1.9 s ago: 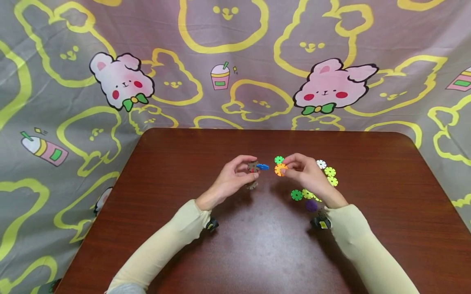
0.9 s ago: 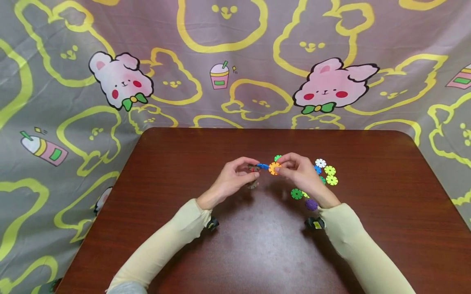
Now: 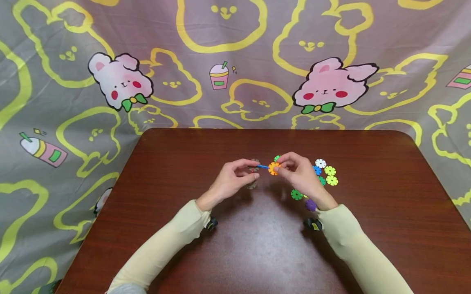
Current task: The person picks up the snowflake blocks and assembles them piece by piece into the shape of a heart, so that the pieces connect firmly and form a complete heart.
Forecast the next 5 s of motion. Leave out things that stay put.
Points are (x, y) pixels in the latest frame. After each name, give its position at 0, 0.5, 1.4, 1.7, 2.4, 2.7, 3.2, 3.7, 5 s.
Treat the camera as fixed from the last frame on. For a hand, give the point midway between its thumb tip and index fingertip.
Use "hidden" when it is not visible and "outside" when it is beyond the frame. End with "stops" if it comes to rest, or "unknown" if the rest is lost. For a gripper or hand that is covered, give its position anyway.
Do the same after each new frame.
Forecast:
orange snowflake block: (274, 169) (274, 166) (273, 168) (273, 169) (272, 170) (271, 170) (269, 170) (265, 170) (265, 171)
right hand: (276, 167) (276, 165) (276, 167) (274, 167) (274, 167) (273, 168) (280, 162) (291, 165) (285, 170)

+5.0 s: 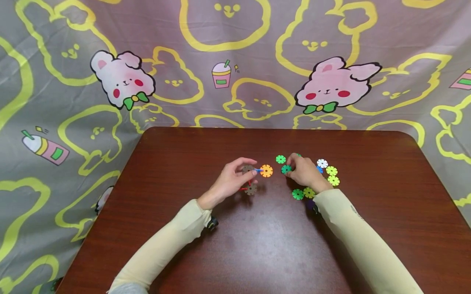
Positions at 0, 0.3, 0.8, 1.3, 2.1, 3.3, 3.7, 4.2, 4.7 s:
orange snowflake block: (266, 171) (267, 172) (263, 166) (261, 165) stops
dark green snowflake block: (286, 170) (286, 172) (281, 168) (275, 171) (274, 169) (273, 168) (271, 168) (271, 167) (268, 165)
right hand: (287, 170) (287, 171) (283, 169) (277, 173) (274, 173) (271, 173) (271, 172) (270, 171) (266, 169)

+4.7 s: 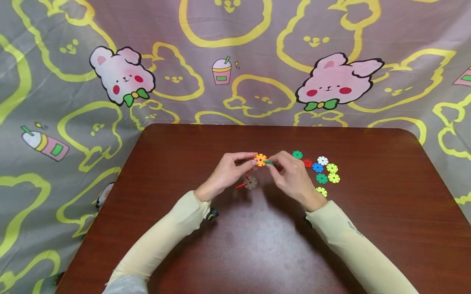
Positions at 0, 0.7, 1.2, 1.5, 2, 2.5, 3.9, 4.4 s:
orange snowflake block: (261, 159) (255, 162) (253, 164) (253, 166) (254, 166) (254, 164) (251, 161) (253, 160)
teal green snowflake block: (297, 154) (297, 154) (297, 155) (297, 159) (298, 162) (295, 163) (271, 165) (270, 165)
right hand: (267, 166) (289, 152) (297, 157) (295, 160) (296, 163) (294, 162) (272, 161) (270, 162)

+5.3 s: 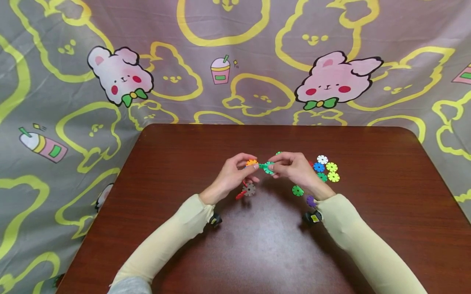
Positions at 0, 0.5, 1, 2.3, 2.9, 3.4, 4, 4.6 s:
orange snowflake block: (252, 163) (247, 164) (247, 165) (249, 167) (243, 164) stops
dark green snowflake block: (261, 166) (257, 166) (257, 167) (258, 169) (254, 164) stops
light green snowflake block: (279, 154) (279, 154) (281, 156) (282, 168) (277, 166) (273, 166) stops
right hand: (268, 165) (283, 158) (282, 158) (282, 168) (278, 167) (274, 169) (271, 170) (271, 171)

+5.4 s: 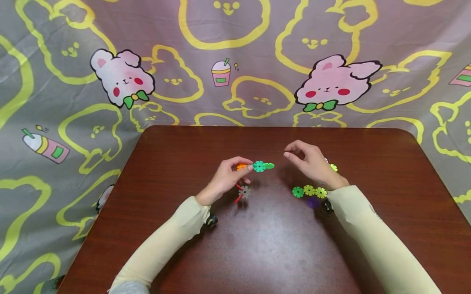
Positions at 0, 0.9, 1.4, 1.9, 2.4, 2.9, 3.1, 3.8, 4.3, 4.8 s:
red snowflake block: hidden (306, 166) (300, 164) (288, 162) (281, 164) (278, 162) stops
right hand: (285, 155) (306, 167) (300, 165) (287, 162) (280, 162) (279, 161) (277, 161) (276, 163) (281, 156) (315, 152)

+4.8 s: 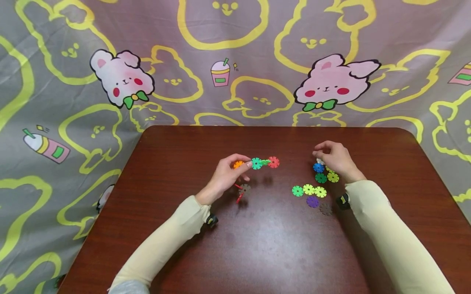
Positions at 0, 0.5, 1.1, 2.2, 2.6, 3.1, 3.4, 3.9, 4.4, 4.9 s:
white snowflake block: (320, 161) (321, 160) (321, 160) (299, 158) (289, 160) (286, 162) (284, 163) stops
right hand: (314, 152) (321, 158) (322, 160) (299, 159) (289, 162) (284, 164) (281, 165) stops

